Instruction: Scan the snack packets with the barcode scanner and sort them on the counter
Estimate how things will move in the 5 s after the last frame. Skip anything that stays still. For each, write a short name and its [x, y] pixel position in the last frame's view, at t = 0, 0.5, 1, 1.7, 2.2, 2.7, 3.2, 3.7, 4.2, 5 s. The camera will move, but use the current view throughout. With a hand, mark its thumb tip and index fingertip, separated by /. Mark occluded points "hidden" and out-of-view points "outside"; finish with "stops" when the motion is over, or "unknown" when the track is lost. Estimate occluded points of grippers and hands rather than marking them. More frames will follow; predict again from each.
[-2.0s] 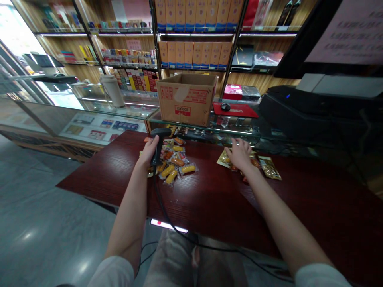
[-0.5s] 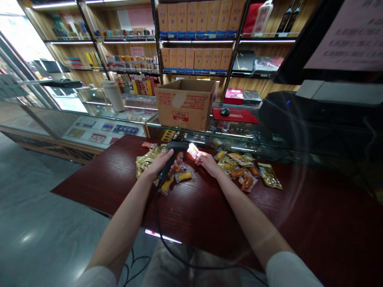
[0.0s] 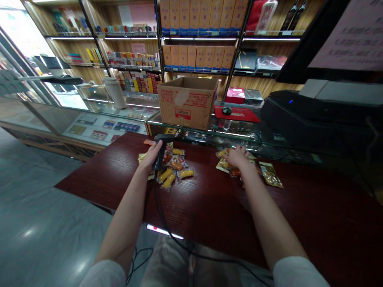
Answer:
black barcode scanner: [161, 148] [158, 146] [172, 152] [170, 150] [160, 145] [165, 147] [172, 151] [167, 147] [157, 146] [160, 146]
orange snack in clear wrapper: [213, 151] [228, 152] [228, 152] hidden hidden hidden hidden hidden hidden hidden
yellow snack in clear wrapper: [187, 173] [187, 168] [199, 150] [213, 146] [221, 151] stops
orange snack in red-printed wrapper: hidden [183, 150] [183, 150] [183, 150] [188, 147] [194, 144] [196, 149] [208, 143] [217, 147] [228, 152]
left hand: [164, 139]/[168, 146] [157, 136]/[165, 145] [173, 142]/[182, 153] [170, 140]/[179, 150] [161, 138]/[167, 145] [166, 139]/[171, 146] [174, 143]/[180, 153] [168, 140]/[174, 148] [161, 138]/[163, 144] [162, 139]/[167, 143]
right hand: [223, 152]/[228, 150] [190, 171]/[189, 165] [199, 148]/[200, 150] [217, 149]/[214, 145] [195, 149]/[197, 143] [191, 147]/[194, 143] [193, 146]/[193, 146] [208, 146]/[204, 139] [216, 152]/[218, 145] [180, 164]/[182, 157]

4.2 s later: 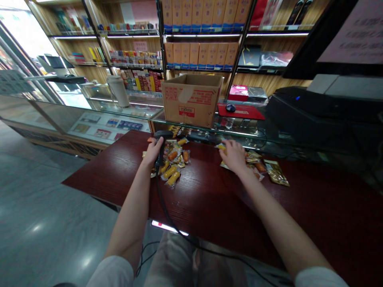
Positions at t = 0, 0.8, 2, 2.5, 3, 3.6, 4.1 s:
black barcode scanner: [161, 143] [164, 144] [177, 151] [176, 150] [163, 143] stops
orange snack in red-printed wrapper: [221, 144] [232, 150] [232, 150] [232, 150] [232, 150] [232, 150] hidden
orange sausage snack packet: [186, 156] [187, 155] [198, 149] [199, 149] [240, 147] [235, 156] [235, 156]
left hand: [164, 136]/[166, 142] [166, 136]/[170, 141] [180, 144]/[182, 155] [178, 143]/[182, 154] [164, 137]/[169, 141] stops
right hand: [220, 150]/[221, 142] [183, 162]/[186, 155] [199, 148]/[203, 142] [199, 147]/[204, 141] [239, 150]/[237, 145] [194, 148]/[191, 141] [185, 146]/[184, 144]

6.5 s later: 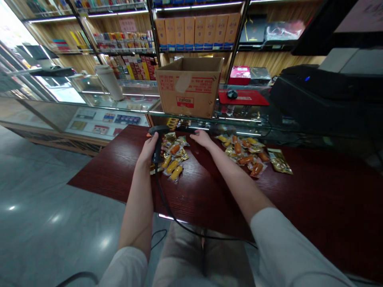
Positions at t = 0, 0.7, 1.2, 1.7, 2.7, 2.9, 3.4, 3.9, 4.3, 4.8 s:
black barcode scanner: [158, 140] [165, 140] [185, 150] [166, 140] [162, 146] [164, 145] [178, 149] [173, 146] [159, 143] [156, 143]
small yellow snack packet: [182, 140] [193, 143] [210, 141] [242, 133] hidden hidden hidden hidden hidden hidden
orange snack in red-printed wrapper: [175, 149] [175, 149] [175, 149] [175, 149] [188, 144] [195, 141] [200, 138] [206, 133] [238, 138] [232, 139]
left hand: [159, 130]/[165, 137] [167, 133]/[173, 141] [188, 143]/[192, 151] [172, 134]/[172, 141] [167, 144]/[165, 146] [171, 144]/[169, 145] [179, 142]/[184, 152] [172, 137]/[182, 147] [155, 133]/[169, 142] [149, 134]/[165, 142]
right hand: [191, 136]/[194, 133] [191, 138]/[195, 134] [208, 133]/[212, 132] [236, 131]/[244, 125] [191, 143]/[189, 143] [196, 139]/[195, 138] [200, 135]/[202, 135] [206, 129]/[206, 127] [237, 136]/[238, 132] [193, 137]/[195, 132]

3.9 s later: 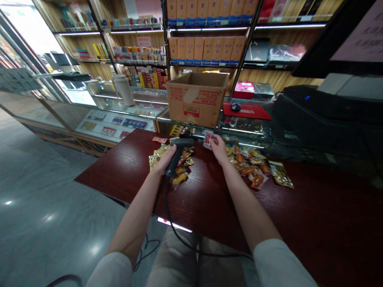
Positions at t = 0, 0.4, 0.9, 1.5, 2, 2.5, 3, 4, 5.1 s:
black barcode scanner: [177, 151] [164, 147] [160, 148] [163, 148] [177, 155] [176, 152] [173, 144] [169, 147] [159, 147]
orange snack in red-printed wrapper: [209, 141] [240, 148] [234, 149] [234, 149] [234, 149] hidden hidden hidden hidden
gold foil snack packet: hidden [183, 152] [183, 152] [191, 145] [207, 144] [213, 142] [232, 148] [221, 148] [221, 148]
gold foil snack packet: hidden hidden hidden [188, 157] [188, 157] [188, 157] [188, 157] [202, 147] [232, 151]
left hand: [177, 143]/[185, 153] [161, 137]/[173, 147] [156, 139]/[169, 147] [159, 139]/[171, 149] [175, 148]/[183, 157] [176, 146]/[182, 153] [174, 136]/[178, 143] [168, 140]/[176, 147] [162, 139]/[164, 145]
right hand: [209, 137]/[210, 136] [239, 146]/[240, 143] [196, 145]/[198, 140] [189, 144]/[197, 140] [205, 143]/[209, 143] [213, 141]/[215, 136] [239, 143]/[243, 139] [203, 144]/[206, 141] [237, 144]/[242, 134]

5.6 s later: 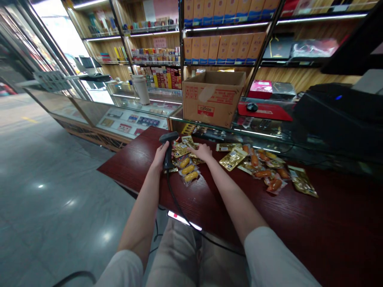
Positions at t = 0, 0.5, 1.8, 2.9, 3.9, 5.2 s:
black barcode scanner: [168, 147] [167, 147] [167, 146] [170, 148] [177, 152] [172, 148]
gold foil snack packet: [181, 150] [192, 145] [220, 146] [233, 154] [233, 154] hidden
gold foil snack packet: hidden hidden [196, 155] [197, 155] [202, 144] [232, 153]
gold foil snack packet: hidden hidden hidden hidden [197, 157] [206, 148]
left hand: [169, 141]/[173, 146] [169, 141]/[174, 148] [164, 139]/[174, 147] [170, 140]/[174, 148] [178, 143]/[183, 152] [171, 140]/[180, 149]
right hand: [186, 151]/[194, 148] [196, 145]/[201, 142] [222, 140]/[222, 137] [197, 156]/[202, 155] [204, 146]/[206, 139] [204, 152]/[207, 147]

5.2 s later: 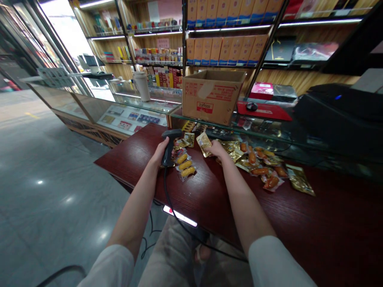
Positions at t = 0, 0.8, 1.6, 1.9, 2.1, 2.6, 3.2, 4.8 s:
black barcode scanner: [169, 143] [176, 148] [169, 142] [169, 142] [169, 143] [166, 141] [166, 142] hidden
gold foil snack packet: [204, 144] [199, 141] [221, 152] [226, 152] [226, 157] [232, 151] stops
gold foil snack packet: [189, 140] [189, 140] [189, 140] [189, 140] [189, 140] [189, 138] [200, 133] [212, 149]
left hand: [169, 135]/[178, 144] [178, 140]/[183, 151] [168, 134]/[177, 144] [168, 135]/[178, 144] [168, 134]/[177, 144] [164, 134]/[171, 140] [166, 134]/[172, 143] unknown
right hand: [202, 149]/[205, 144] [198, 148]/[198, 143] [218, 146]/[218, 139] [215, 149]/[215, 148] [220, 151]/[221, 149] [189, 140]/[197, 139] [199, 139]/[201, 139] [211, 151]/[211, 150]

